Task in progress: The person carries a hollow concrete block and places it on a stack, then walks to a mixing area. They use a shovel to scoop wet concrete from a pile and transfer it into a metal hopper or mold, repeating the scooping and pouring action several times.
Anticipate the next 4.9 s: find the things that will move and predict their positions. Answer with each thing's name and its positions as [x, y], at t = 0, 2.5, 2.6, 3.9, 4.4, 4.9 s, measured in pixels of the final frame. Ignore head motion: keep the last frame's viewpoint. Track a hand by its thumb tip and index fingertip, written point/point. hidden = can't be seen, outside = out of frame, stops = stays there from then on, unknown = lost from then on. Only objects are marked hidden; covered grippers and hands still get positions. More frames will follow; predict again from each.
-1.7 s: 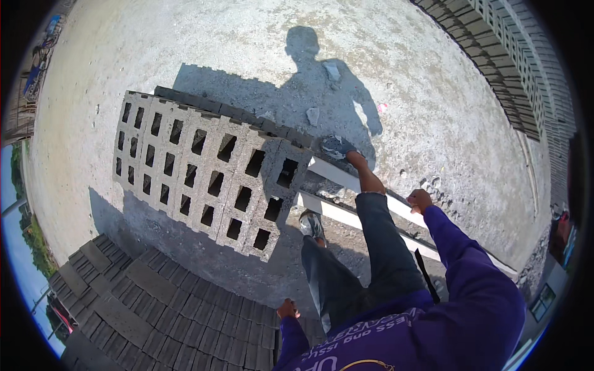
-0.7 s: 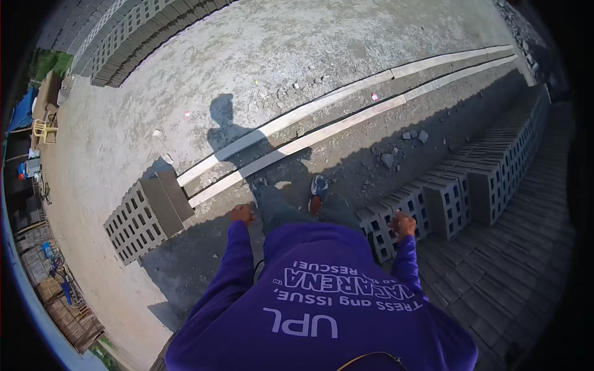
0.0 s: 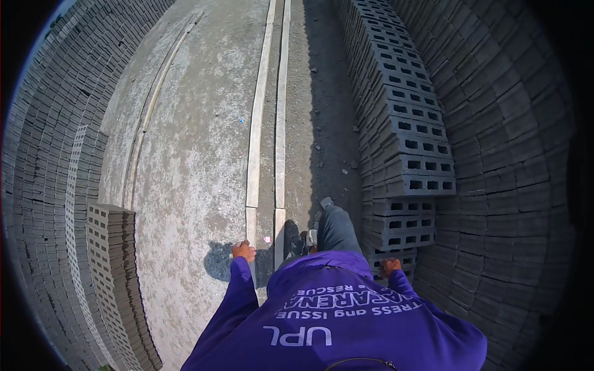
left hand: [247, 242]/[250, 243] outside outside outside outside outside
right hand: [380, 262]/[379, 262] outside outside outside outside outside

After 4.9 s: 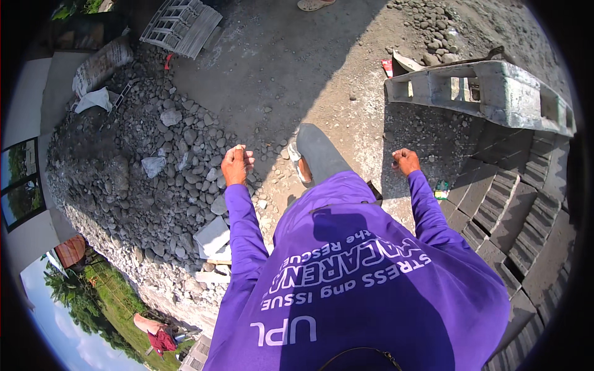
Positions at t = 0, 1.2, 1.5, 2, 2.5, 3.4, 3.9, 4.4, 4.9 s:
left hand: [240, 147]/[245, 148] outside unknown
right hand: [393, 151]/[393, 154] outside outside unknown

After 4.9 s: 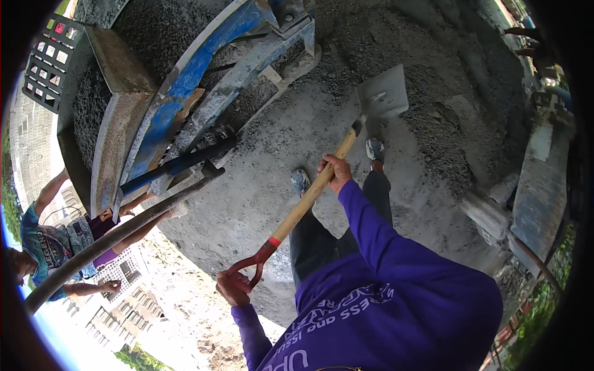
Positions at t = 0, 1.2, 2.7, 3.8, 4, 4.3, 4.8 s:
wooden shovel with red grip: [320, 183] [380, 145] [392, 157] [357, 184] [357, 173] [371, 123] [387, 118]
left hand: [215, 274]/[236, 275] [322, 219]/[318, 210] [370, 265]/[362, 251] [350, 275]/[364, 275] [356, 295]/[350, 298] [452, 350]/[429, 319] [454, 256]/[450, 257]
right hand: [326, 155]/[325, 158] [390, 93]/[392, 96] [427, 131]/[429, 134] [388, 162]/[389, 163] [409, 158]/[410, 163] [473, 123]/[466, 129] [429, 173]/[422, 179]

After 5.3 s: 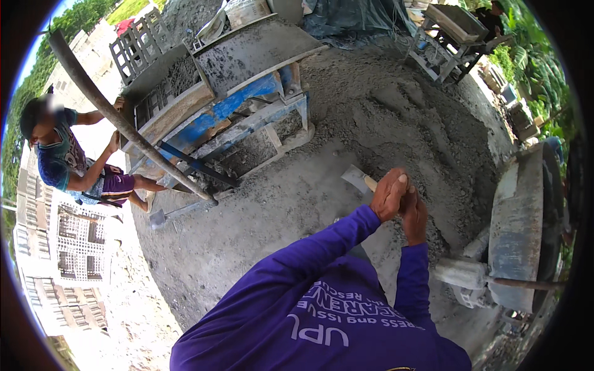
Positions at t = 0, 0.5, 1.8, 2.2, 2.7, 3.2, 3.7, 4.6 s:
wooden shovel with red grip: [370, 184] [406, 157] [398, 148] stops
left hand: [408, 181]/[407, 187] [284, 215]/[285, 219] [299, 225]/[300, 228] [302, 230]/[303, 233] [299, 223]/[295, 229] [302, 237]/[301, 240] [307, 233]/[307, 236] [309, 239]/[308, 239]
right hand: [406, 191]/[400, 187] [411, 152]/[416, 142] [406, 125]/[410, 119] [413, 123]/[418, 117] stops

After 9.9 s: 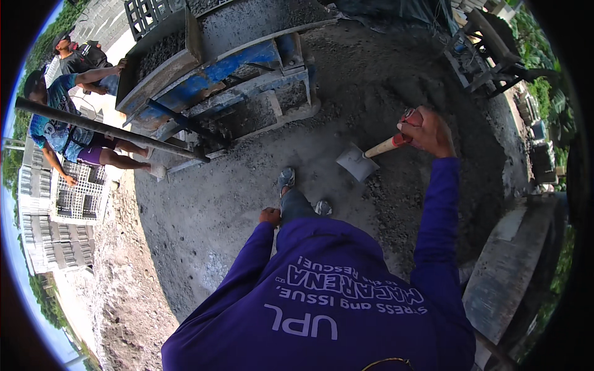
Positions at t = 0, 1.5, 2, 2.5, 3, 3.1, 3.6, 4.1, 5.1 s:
wooden shovel with red grip: [382, 147] [377, 150] [379, 150] [379, 149] [355, 172] [354, 118] [382, 108] [367, 159] [320, 127]
left hand: [278, 210]/[278, 211] [282, 207]/[282, 211] [281, 207]/[282, 211] [283, 202]/[282, 204] [409, 88]/[403, 85] [427, 99]/[422, 96] [436, 87]/[432, 95] [438, 75]/[433, 80] [422, 64]/[419, 72]
right hand: [403, 127]/[417, 122] [408, 125]/[417, 120] [406, 126]/[417, 120] [404, 126]/[417, 123] [356, 125]/[369, 113] [356, 122]/[370, 106] [387, 117]/[405, 92] [393, 98]/[409, 83] [384, 89]/[399, 76]

